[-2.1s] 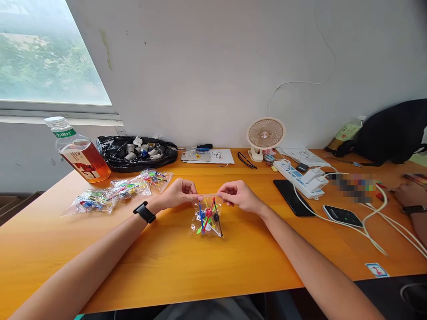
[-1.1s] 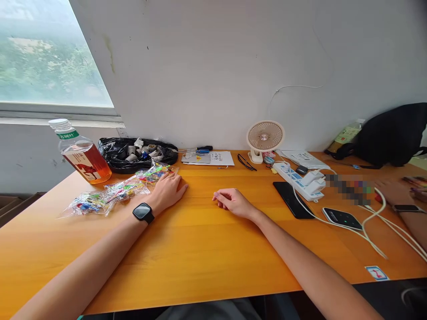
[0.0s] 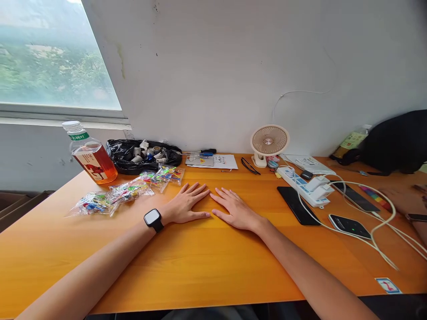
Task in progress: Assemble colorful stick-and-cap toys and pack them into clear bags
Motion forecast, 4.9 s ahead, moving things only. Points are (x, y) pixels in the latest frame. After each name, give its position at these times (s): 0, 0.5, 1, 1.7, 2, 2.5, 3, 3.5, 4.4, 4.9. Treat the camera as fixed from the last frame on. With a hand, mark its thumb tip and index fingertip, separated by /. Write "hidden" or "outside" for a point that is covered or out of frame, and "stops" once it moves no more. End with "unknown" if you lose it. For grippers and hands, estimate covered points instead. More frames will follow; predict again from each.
clear plastic toy bag: (170, 175) (170, 175) (170, 175) (170, 175) (170, 175) (170, 175) (170, 174) (207, 189) (209, 201) (208, 200)

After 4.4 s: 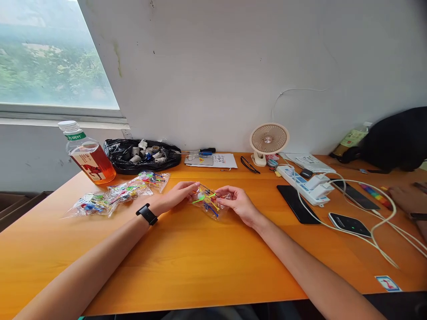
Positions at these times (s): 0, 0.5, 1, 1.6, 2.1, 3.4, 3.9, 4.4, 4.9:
clear plastic toy bag: (208, 201) (207, 200) (215, 193) (214, 186) (190, 152) stops
blue toy stick: hidden hidden hidden (199, 218) (199, 218) (192, 165) (192, 167) (193, 172) (198, 176)
blue toy cap: hidden hidden hidden (203, 212) (203, 212) hidden (192, 166) (192, 170) (193, 170)
left hand: (201, 185)/(201, 192) (204, 183)/(194, 192) (222, 180)/(213, 185) (213, 170)/(209, 172) (192, 165)/(187, 157) (190, 165)/(192, 175) (195, 171)/(193, 170) (194, 175)/(192, 172) (195, 179)/(192, 178)
right hand: (215, 201)/(216, 194) (215, 199)/(218, 196) (227, 184)/(215, 194) (223, 187)/(216, 191) (203, 231)/(198, 200) (191, 168)/(193, 171) (190, 177)/(188, 167) (192, 172)/(189, 169) (194, 177)/(193, 175)

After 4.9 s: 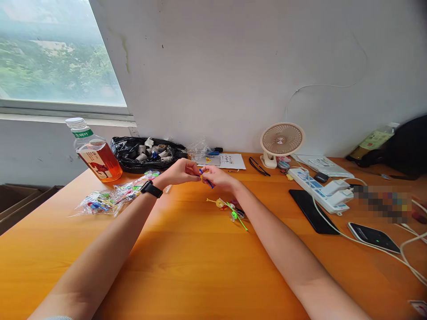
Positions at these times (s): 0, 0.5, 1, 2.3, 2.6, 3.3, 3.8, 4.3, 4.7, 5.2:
blue toy stick: (207, 179) (212, 188) stops
blue toy cap: (201, 172) (192, 182) stops
yellow toy stick: (216, 202) (216, 202) (204, 169) hidden (210, 179) (214, 185) stops
yellow toy cap: (220, 203) (220, 203) (203, 167) hidden (200, 181) stops
white toy stick: hidden hidden (221, 207) (221, 207) (221, 207) (220, 206) (221, 200) (223, 190) (221, 178) (206, 164)
white toy cap: hidden hidden (225, 207) (225, 207) (225, 207) (224, 206) (223, 198) (223, 189) (220, 179) (205, 163)
green toy stick: (237, 216) (237, 216) (237, 216) (237, 216) (237, 216) (237, 216) (222, 211) (224, 217) stops
green toy cap: (234, 215) (234, 215) (234, 215) (234, 215) (234, 215) (234, 215) (221, 206) (224, 218) stops
left hand: (203, 181)/(199, 179) (195, 188)/(196, 181) (204, 172)/(200, 170) (202, 180)/(203, 179) (204, 185)/(203, 184) (197, 179)/(196, 176) (193, 185)/(194, 179) (212, 191)/(215, 186) (220, 184)/(221, 186) (209, 163)/(210, 156)
right hand: (201, 178)/(200, 176) (218, 206)/(220, 199) (198, 176)/(207, 171) (202, 177)/(203, 177) (207, 183)/(209, 180) (227, 216)/(226, 202) (223, 201)/(224, 199) (224, 195)/(226, 192) (220, 182)/(222, 181) (206, 164)/(206, 160)

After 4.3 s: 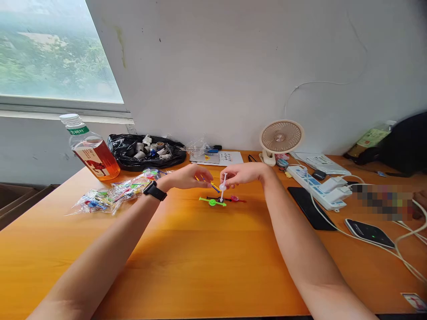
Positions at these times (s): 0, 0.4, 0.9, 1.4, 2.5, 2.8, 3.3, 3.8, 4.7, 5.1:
white toy stick: (223, 188) (221, 175) (206, 161) (198, 162) (216, 184) stops
white toy cap: (222, 187) (219, 176) (204, 160) (196, 162) (191, 186) stops
black toy stick: (211, 199) (211, 199) (211, 199) (211, 199) (217, 196) (212, 185) (203, 164) (205, 168) (223, 185) (223, 185)
black toy cap: (233, 205) (233, 205) (233, 205) (233, 205) (218, 195) (211, 184) (202, 163) (203, 166) (200, 192) (200, 192)
left hand: (212, 189)/(214, 184) (219, 181)/(221, 183) (209, 160)/(209, 153) (202, 166)/(200, 162) (195, 194)/(196, 194) (196, 184)/(197, 180) (208, 169)/(202, 166) (210, 177)/(206, 174) (194, 197)/(200, 183) (198, 195)/(202, 176)
right hand: (224, 192)/(225, 189) (220, 179)/(221, 178) (205, 162)/(205, 158) (196, 167)/(197, 162) (220, 197)/(221, 193) (213, 187)/(216, 186) (202, 163)/(205, 161) (205, 173)/(205, 169) (239, 207)/(239, 197) (233, 206)/(234, 195)

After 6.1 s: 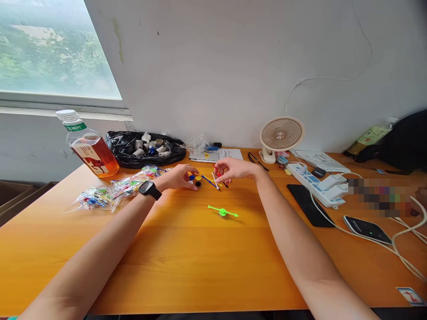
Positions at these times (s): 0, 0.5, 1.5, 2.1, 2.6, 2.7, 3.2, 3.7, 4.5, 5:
red toy stick: (219, 171) (217, 171) hidden (202, 163) (216, 170) (218, 179) stops
red toy cap: (220, 171) (219, 171) hidden (200, 163) (201, 185) (201, 188) (187, 188) stops
green toy stick: (223, 211) (223, 211) (223, 211) (223, 211) (223, 211) (223, 211) (223, 211) (207, 165) (213, 178) hidden
green toy cap: (223, 212) (223, 212) (223, 212) (223, 212) (223, 212) (223, 212) (222, 212) (206, 167) (201, 192) (199, 191)
left hand: (199, 189)/(199, 176) (203, 188)/(200, 178) (200, 186)/(202, 173) (205, 171)/(205, 164) (205, 192)/(207, 192) (204, 198)/(205, 197) (185, 191)/(192, 189) (207, 171)/(207, 164) (201, 197)/(206, 191) (187, 193)/(193, 178)
right hand: (215, 186)/(217, 176) (213, 189)/(215, 176) (206, 189)/(208, 185) (200, 167)/(203, 165) (214, 175)/(213, 175) (215, 178)/(214, 176) (223, 223)/(224, 209) (206, 169)/(207, 166) (210, 177)/(215, 172) (201, 195)/(195, 177)

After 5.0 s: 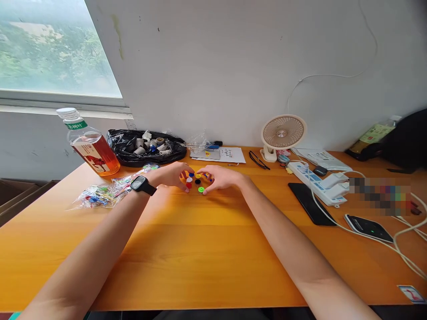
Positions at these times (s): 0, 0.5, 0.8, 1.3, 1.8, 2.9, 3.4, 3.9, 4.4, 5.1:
clear bag of colorful toys: (123, 185) (123, 185) (123, 185) (123, 185) (123, 185) (123, 185) (123, 185) (122, 187) (118, 185) (109, 169)
green toy stick: hidden hidden hidden hidden hidden (212, 172) (205, 179) (205, 179) hidden hidden
left hand: (189, 192)/(194, 176) (190, 190)/(196, 178) (192, 189)/(196, 178) (193, 182)/(194, 177) (194, 180)/(195, 176) (156, 165)/(153, 158) (139, 179)/(142, 159) (141, 183)/(141, 173) (133, 179)/(139, 171) (125, 168)/(125, 158)
right hand: (203, 194)/(196, 175) (198, 193)/(195, 179) (197, 192)/(196, 178) (200, 184)/(201, 180) (198, 186)/(200, 180) (209, 179)/(210, 173) (203, 171)/(205, 170) (206, 168)/(207, 164) (184, 184)/(186, 175) (181, 175)/(183, 165)

